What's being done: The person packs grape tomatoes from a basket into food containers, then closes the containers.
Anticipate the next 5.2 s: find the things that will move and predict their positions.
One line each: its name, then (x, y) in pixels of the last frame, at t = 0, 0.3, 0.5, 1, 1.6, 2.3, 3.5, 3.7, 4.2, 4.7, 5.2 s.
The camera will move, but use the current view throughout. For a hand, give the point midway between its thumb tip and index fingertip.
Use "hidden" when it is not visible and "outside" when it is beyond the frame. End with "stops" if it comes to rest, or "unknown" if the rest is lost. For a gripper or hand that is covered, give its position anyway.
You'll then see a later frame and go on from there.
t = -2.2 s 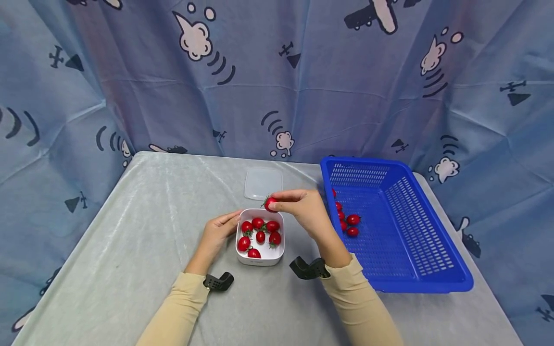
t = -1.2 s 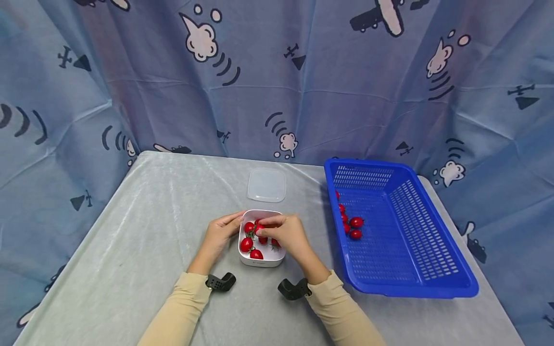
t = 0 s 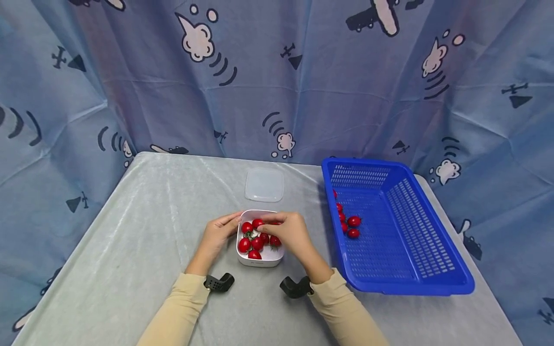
red grape tomato: (335, 194) (335, 194) (335, 194) (335, 194) (335, 194) (335, 194) (340, 170) (335, 167) (304, 190) (271, 212) (259, 223)
right hand: (269, 223) (295, 196) (318, 180) (350, 169) (352, 177) (347, 185) (351, 169) (346, 165) (316, 187) (280, 211) (268, 222)

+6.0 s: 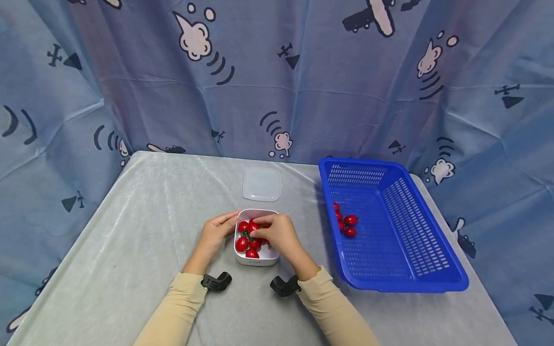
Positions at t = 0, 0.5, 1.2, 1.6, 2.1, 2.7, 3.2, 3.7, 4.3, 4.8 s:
red grape tomato: (337, 206) (337, 206) (337, 206) (337, 206) (337, 206) (337, 206) (337, 206) (336, 206) (341, 191) (339, 183)
right hand: (261, 228) (261, 227) (303, 189) (338, 170) (350, 176) (348, 191) (346, 198) (341, 203) (350, 187) (349, 180)

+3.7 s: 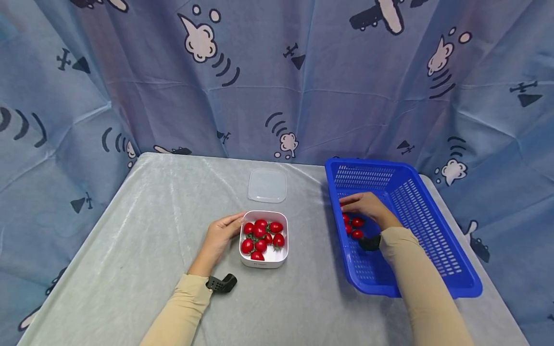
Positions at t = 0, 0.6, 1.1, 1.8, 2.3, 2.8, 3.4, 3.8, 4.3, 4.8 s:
red grape tomato: (343, 209) (348, 193) (346, 186) (326, 196) (307, 202) (292, 214) (277, 226) (263, 231) (253, 238) (252, 243)
right hand: (348, 205) (357, 188) (355, 182) (337, 192) (318, 199) (303, 212) (286, 223) (273, 229) (262, 235) (259, 240)

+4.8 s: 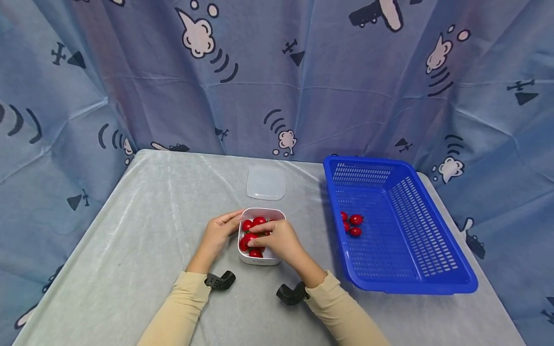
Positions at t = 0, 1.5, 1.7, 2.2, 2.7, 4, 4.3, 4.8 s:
red grape tomato: (344, 216) (344, 216) (344, 216) (344, 216) (344, 216) (345, 199) (345, 196) (340, 194)
right hand: (258, 237) (347, 187) (354, 188) (355, 192) (351, 204) (355, 196) (355, 192) (351, 190)

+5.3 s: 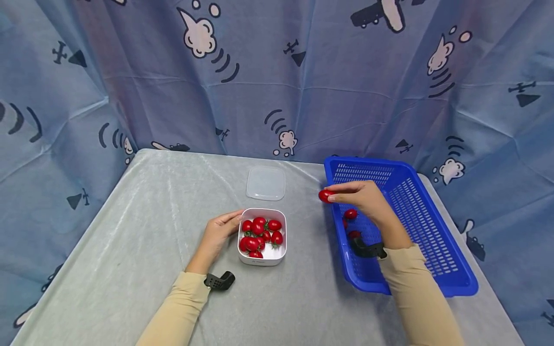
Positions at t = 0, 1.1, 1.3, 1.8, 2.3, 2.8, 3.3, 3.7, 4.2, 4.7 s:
red grape tomato: (325, 195) (288, 206) (281, 209) (264, 218) (254, 227) (250, 231) stops
right hand: (337, 192) (297, 204) (291, 206) (275, 215) (263, 225) (260, 228) (268, 220) (298, 198) (336, 186) (356, 185)

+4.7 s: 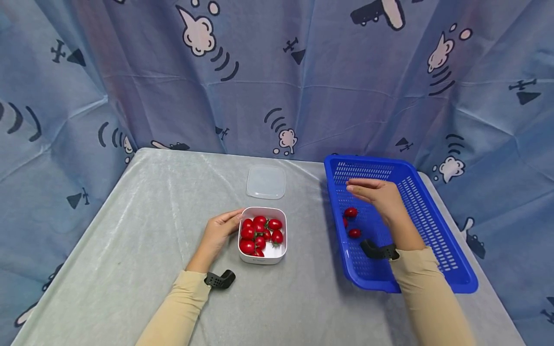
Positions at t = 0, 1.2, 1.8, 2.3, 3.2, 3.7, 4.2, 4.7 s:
red grape tomato: (351, 212) (350, 213) (349, 211) (357, 181) (299, 196) (277, 205) (269, 228) (263, 238)
right hand: (356, 183) (360, 206) (357, 207) (365, 178) (309, 192) (287, 202) (276, 226) (270, 235)

